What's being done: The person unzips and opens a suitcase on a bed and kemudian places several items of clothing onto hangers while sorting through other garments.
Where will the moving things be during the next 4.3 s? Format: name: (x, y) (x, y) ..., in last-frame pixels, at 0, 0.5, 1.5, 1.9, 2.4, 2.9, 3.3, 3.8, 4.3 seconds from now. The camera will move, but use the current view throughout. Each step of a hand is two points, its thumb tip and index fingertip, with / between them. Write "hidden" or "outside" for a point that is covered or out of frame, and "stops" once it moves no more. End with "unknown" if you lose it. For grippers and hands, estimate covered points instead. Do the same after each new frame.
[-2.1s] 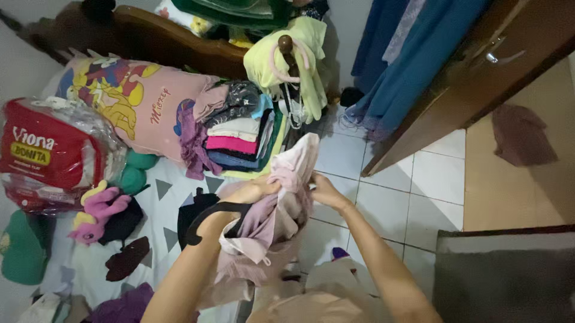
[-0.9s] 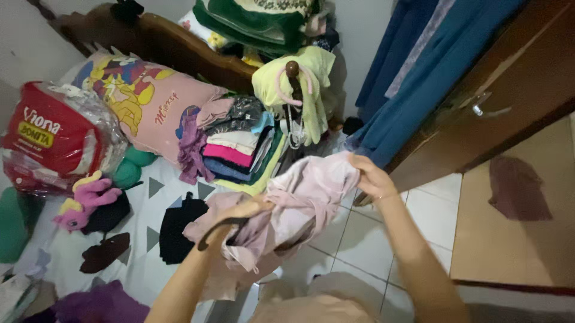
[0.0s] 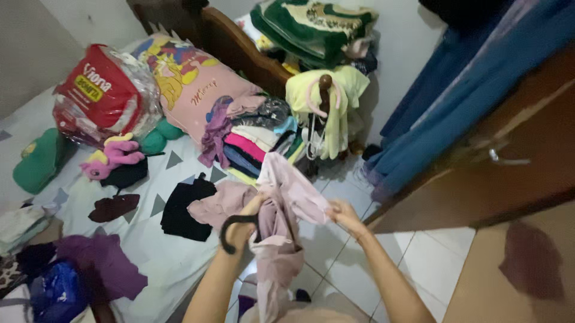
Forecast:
pale pink garment: (279, 229) (242, 232) (163, 241) (157, 222) (159, 210) (174, 215) (177, 208) (158, 233) (164, 239)
black plastic hanger: (253, 224) (205, 255) (116, 284) (104, 271) (147, 213) (171, 193) (171, 186) (158, 206) (168, 224)
left hand: (267, 196)/(270, 195) (207, 220)/(219, 216) (97, 251)/(112, 240) (89, 238)/(102, 229) (116, 207)/(118, 206) (107, 203)/(109, 205) (94, 242)/(111, 238) (80, 239)/(90, 250) (87, 221)/(97, 214)
right hand: (325, 212)/(322, 203) (288, 183)/(286, 182) (146, 161)/(140, 169) (138, 134)/(139, 134) (168, 215)/(159, 203) (189, 188)/(192, 184) (191, 166)/(190, 161) (185, 196)/(184, 190) (200, 225)/(201, 219)

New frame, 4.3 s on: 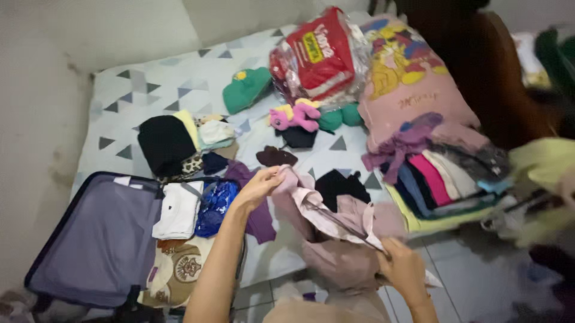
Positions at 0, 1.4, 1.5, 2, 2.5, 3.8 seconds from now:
pale pink garment: (340, 240) outside outside outside outside outside
black plastic hanger: (346, 226) outside outside outside outside outside
left hand: (288, 179)/(293, 175) outside/(508, 320) outside outside outside outside
right hand: (378, 252)/(383, 247) outside outside outside outside outside/(443, 311)

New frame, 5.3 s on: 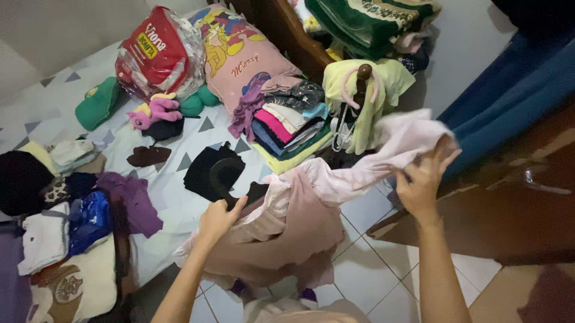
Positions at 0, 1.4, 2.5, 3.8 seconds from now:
pale pink garment: (292, 220) (292, 233) (284, 238) (324, 204)
black plastic hanger: (244, 199) (258, 216) (258, 207) (364, 166)
left hand: (245, 200)/(227, 215) (265, 220)/(255, 223) (262, 207)/(260, 215) (280, 159)/(277, 157)
right hand: (398, 162)/(403, 161) (326, 184)/(334, 173) (343, 192)/(333, 185) (373, 174)/(390, 179)

